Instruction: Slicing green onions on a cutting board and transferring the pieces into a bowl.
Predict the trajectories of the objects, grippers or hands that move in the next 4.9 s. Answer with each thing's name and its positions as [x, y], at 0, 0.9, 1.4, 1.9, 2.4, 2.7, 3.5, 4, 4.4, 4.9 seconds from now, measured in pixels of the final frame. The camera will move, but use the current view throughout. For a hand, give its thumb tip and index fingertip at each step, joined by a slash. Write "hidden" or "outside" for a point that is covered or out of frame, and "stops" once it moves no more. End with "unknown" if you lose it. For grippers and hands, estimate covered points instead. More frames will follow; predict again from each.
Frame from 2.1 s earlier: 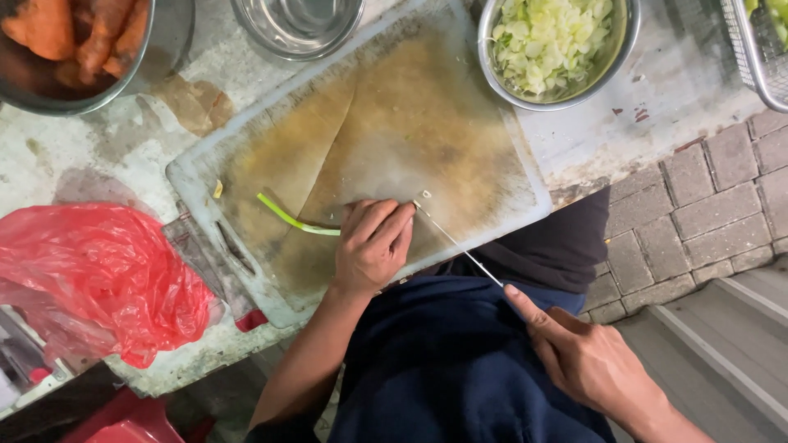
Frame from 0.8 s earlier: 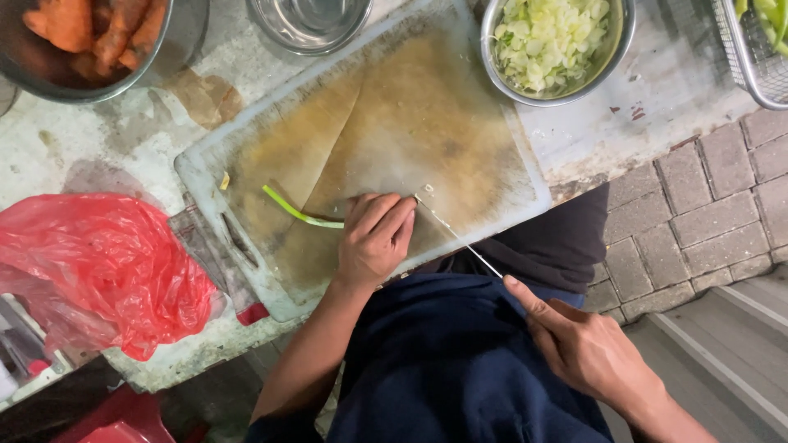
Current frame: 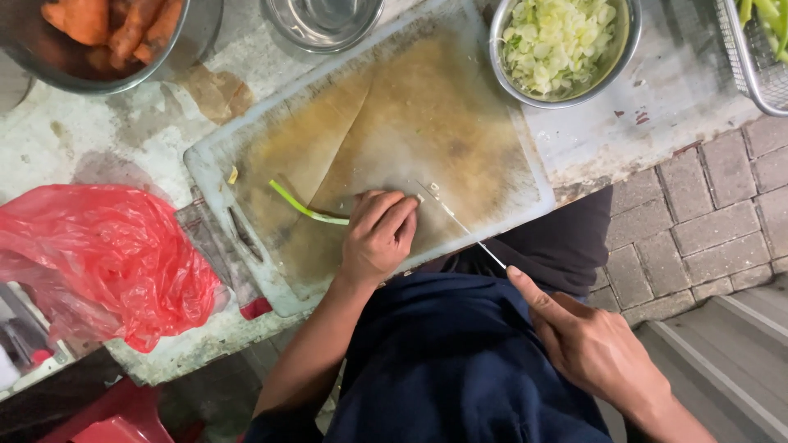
kitchen knife: [483, 246] [472, 246] [472, 248] [452, 233] [471, 241] [474, 255] [481, 228] [472, 254] [465, 250] [474, 243]
right hand: [538, 322]/[517, 270] [526, 315]/[503, 270] [525, 317]/[503, 269] [503, 290]/[475, 245] [528, 306]/[501, 261] [526, 320]/[503, 273] [536, 295]/[511, 246] [527, 318]/[501, 271] [517, 316]/[492, 267] [529, 309]/[504, 262]

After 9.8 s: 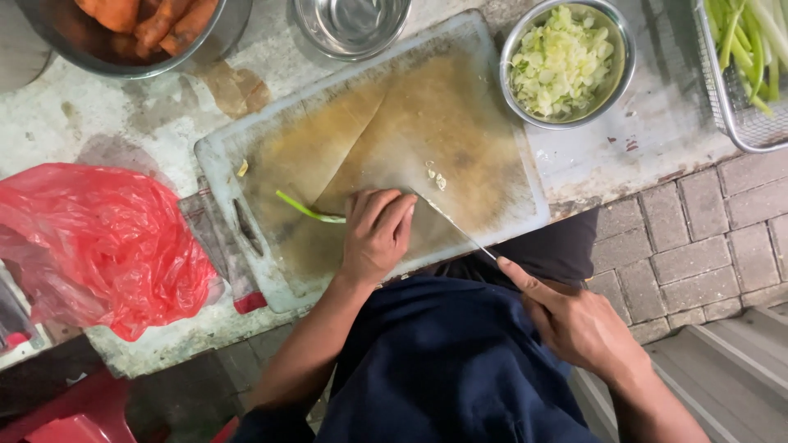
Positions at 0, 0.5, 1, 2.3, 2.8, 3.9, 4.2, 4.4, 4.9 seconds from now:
kitchen knife: [474, 241] [494, 231] [503, 229] [506, 214] [507, 211] [631, 152] [635, 154] [630, 158] [647, 195]
single green onion stalk: [335, 219] [313, 239] stops
small pile of green onion slices: [437, 178] [440, 189] [450, 200] [451, 184] [448, 176] [591, 83] hidden hidden hidden
left hand: [410, 204]/[416, 199] [415, 185]/[429, 168] [436, 182]/[446, 189] [459, 196]/[453, 172] [442, 189]/[450, 153] [608, 57]/[607, 44] [601, 145]/[605, 96] [603, 164]/[622, 106] [591, 133]/[610, 72]
right hand: [529, 306]/[506, 258] [540, 277]/[506, 251] [542, 269]/[506, 249] [534, 258]/[513, 236] [536, 256]/[515, 236] [635, 233]/[639, 185] [630, 232]/[641, 179] [627, 232]/[634, 182] [656, 271]/[657, 227]

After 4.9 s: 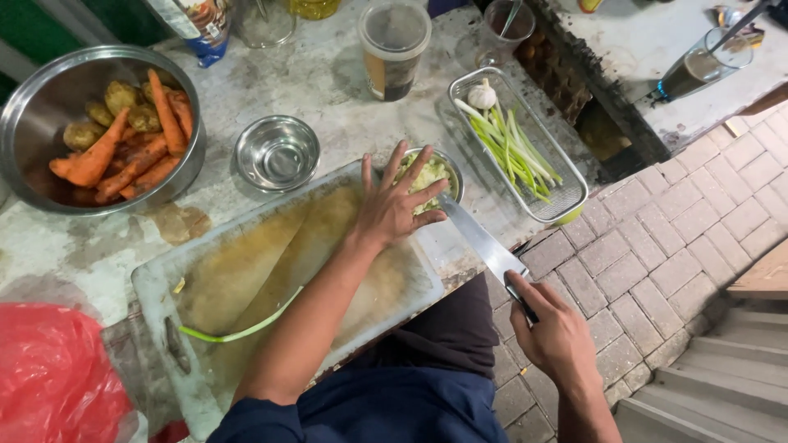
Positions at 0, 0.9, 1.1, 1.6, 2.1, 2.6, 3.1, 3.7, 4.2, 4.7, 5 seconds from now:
kitchen knife: [494, 253] [472, 276] [425, 293] [397, 299] [410, 291] [414, 277] [416, 270] [411, 272] stops
single green onion stalk: [249, 330] [249, 330] [249, 330] [252, 310] [290, 297] [298, 276] [299, 264] stops
left hand: [443, 216]/[448, 184] [358, 209]/[360, 202] [303, 264]/[299, 268] [322, 287]/[325, 288] [363, 280]/[371, 275] [376, 258]/[378, 250] [374, 263]/[383, 251] [372, 265]/[380, 255] [373, 263]/[379, 257] stops
right hand: [518, 305]/[508, 274] [500, 336]/[498, 295] [458, 347]/[449, 305] [424, 343]/[422, 292] [430, 345]/[430, 301] [429, 332]/[433, 286] [427, 326]/[431, 281] stops

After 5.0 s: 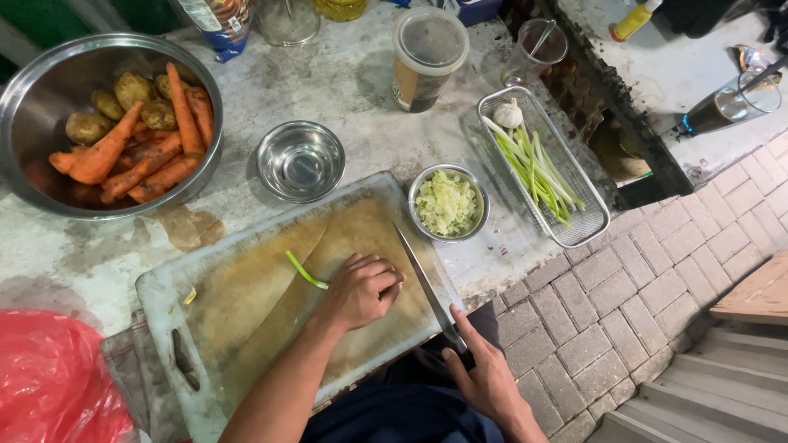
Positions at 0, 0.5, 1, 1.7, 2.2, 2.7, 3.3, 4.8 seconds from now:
kitchen knife: [432, 294] [432, 295] [431, 297] [437, 295] [439, 290] [424, 313] [420, 309] [409, 288]
single green onion stalk: [321, 284] [322, 285] [321, 286] [322, 279] [322, 268] stops
right hand: [447, 352]/[453, 306] [447, 354]/[453, 308] [446, 355]/[452, 308] [453, 354]/[452, 311] [461, 357]/[455, 312] [458, 379]/[444, 328] [454, 377]/[441, 325] [442, 349]/[424, 297]

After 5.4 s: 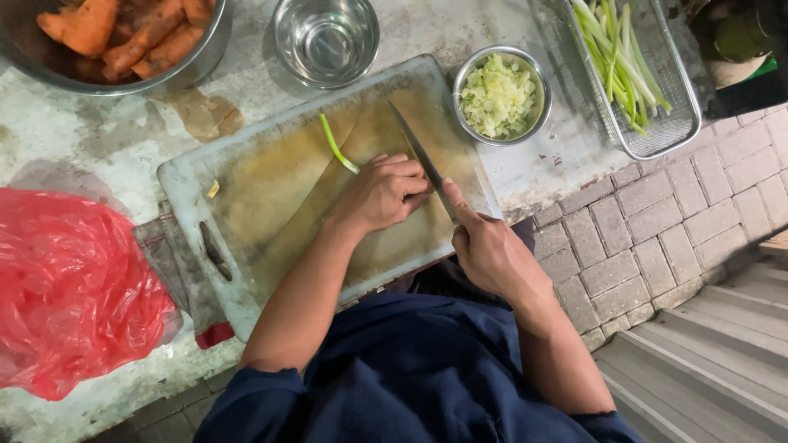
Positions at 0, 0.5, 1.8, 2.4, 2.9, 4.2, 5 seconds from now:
kitchen knife: [430, 171] [425, 161] [418, 146] [417, 147] [423, 161] [427, 172] [433, 183]
left hand: [427, 192]/[414, 200] [431, 193]/[406, 201] [427, 199]/[411, 202] [423, 199]/[406, 203] [423, 193]/[407, 201] [424, 190]/[428, 192] [420, 189]/[424, 188]
right hand: [466, 234]/[446, 179] [460, 223]/[442, 169] [447, 209]/[434, 163] [448, 213]/[435, 162] [451, 224]/[439, 171] [456, 239]/[444, 184] [460, 252]/[449, 194]

